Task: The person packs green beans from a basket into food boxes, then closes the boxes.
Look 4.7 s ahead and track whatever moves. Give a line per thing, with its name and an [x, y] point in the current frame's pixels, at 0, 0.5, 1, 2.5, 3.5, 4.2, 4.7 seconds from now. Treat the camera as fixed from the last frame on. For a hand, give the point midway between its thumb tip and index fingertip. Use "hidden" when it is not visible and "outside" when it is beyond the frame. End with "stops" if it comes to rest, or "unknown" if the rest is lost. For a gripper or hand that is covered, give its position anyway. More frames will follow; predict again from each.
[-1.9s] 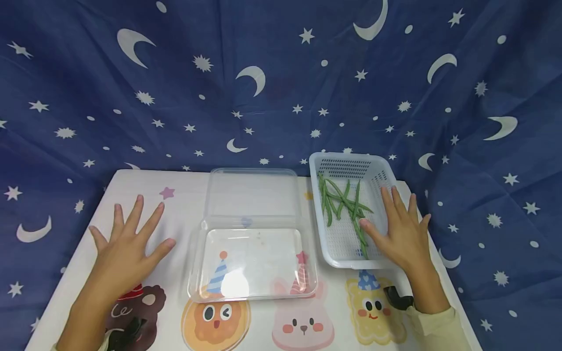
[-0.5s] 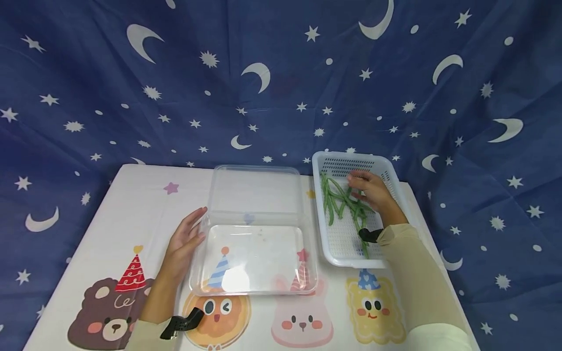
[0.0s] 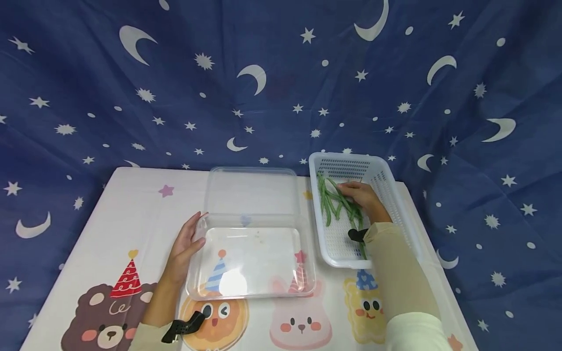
green bean: [343, 198] [344, 199] [346, 200] [344, 192] [301, 225] [278, 235] [273, 235]
right hand: [338, 185] [336, 190] [337, 189] [342, 179] [297, 213] [272, 222] [265, 223]

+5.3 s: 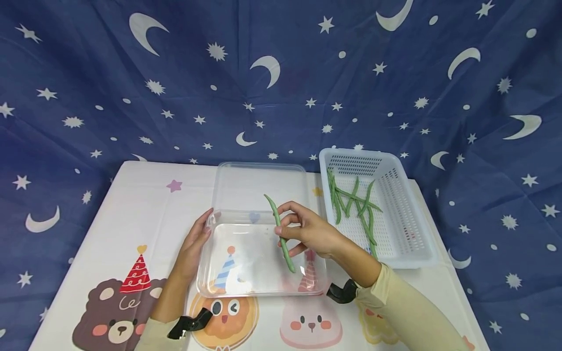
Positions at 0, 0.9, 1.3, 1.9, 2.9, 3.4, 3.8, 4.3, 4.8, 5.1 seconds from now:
green bean: [280, 234] [261, 253] stops
green bean: [333, 192] [333, 192] [333, 192] [333, 192] [333, 192] [334, 194] [335, 195] [338, 198] stops
right hand: [275, 222] [297, 216] [328, 188] [342, 168] [331, 183] [332, 186] [333, 184] [338, 180] [341, 180] [346, 181]

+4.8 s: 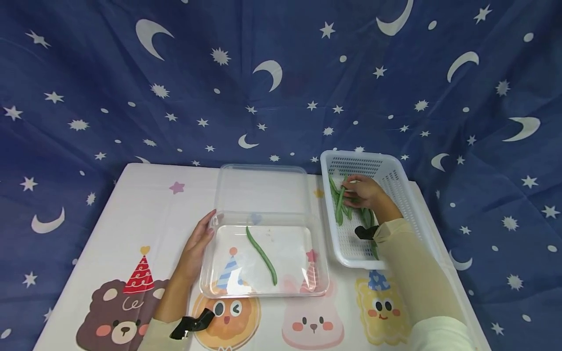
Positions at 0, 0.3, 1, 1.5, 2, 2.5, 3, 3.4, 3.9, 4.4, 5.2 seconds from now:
green bean: [340, 200] [344, 200] [348, 203] [342, 209] [328, 216] [320, 218] [307, 226] [305, 230] [300, 233] [296, 236] [292, 238]
right hand: [342, 182] [347, 182] [349, 186] [339, 196] [324, 201] [315, 200] [301, 208] [298, 212] [292, 216] [289, 219] [286, 222]

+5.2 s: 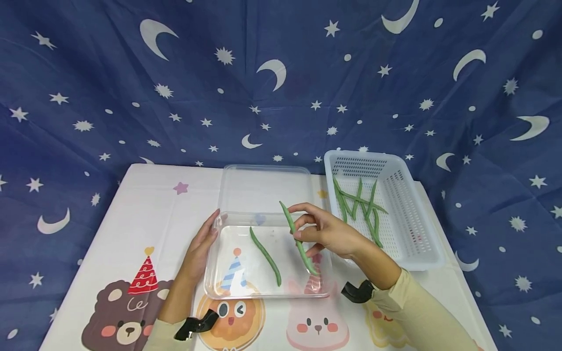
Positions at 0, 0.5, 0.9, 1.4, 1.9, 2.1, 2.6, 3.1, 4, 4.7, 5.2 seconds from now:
green bean: [296, 238] [286, 253] stops
right hand: [290, 222] [296, 220] [319, 204] [352, 178] [350, 175] [347, 177] [347, 185] [345, 193] [350, 185] [359, 169] [354, 174]

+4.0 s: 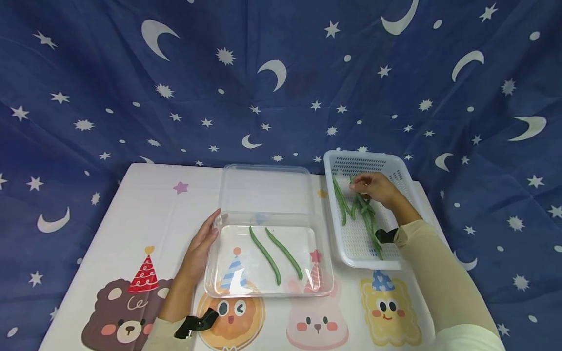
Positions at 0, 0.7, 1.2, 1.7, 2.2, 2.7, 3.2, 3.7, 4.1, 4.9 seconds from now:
green bean: [363, 200] [360, 192] [356, 196] [340, 204] [326, 216] [320, 223] [309, 227] [300, 228] [297, 228] [292, 234]
right hand: [350, 185] [358, 169] [353, 174] [337, 183] [320, 193] [314, 200] [304, 204] [294, 207] [291, 207] [284, 212]

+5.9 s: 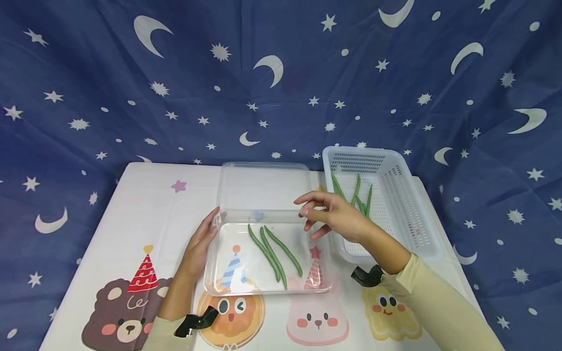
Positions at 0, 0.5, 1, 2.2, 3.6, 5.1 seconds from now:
green bean: [369, 205] [369, 205] [369, 205] [368, 207] [364, 206] [343, 215]
right hand: [298, 207] [339, 178] [362, 174] [365, 196] [359, 192] [335, 202]

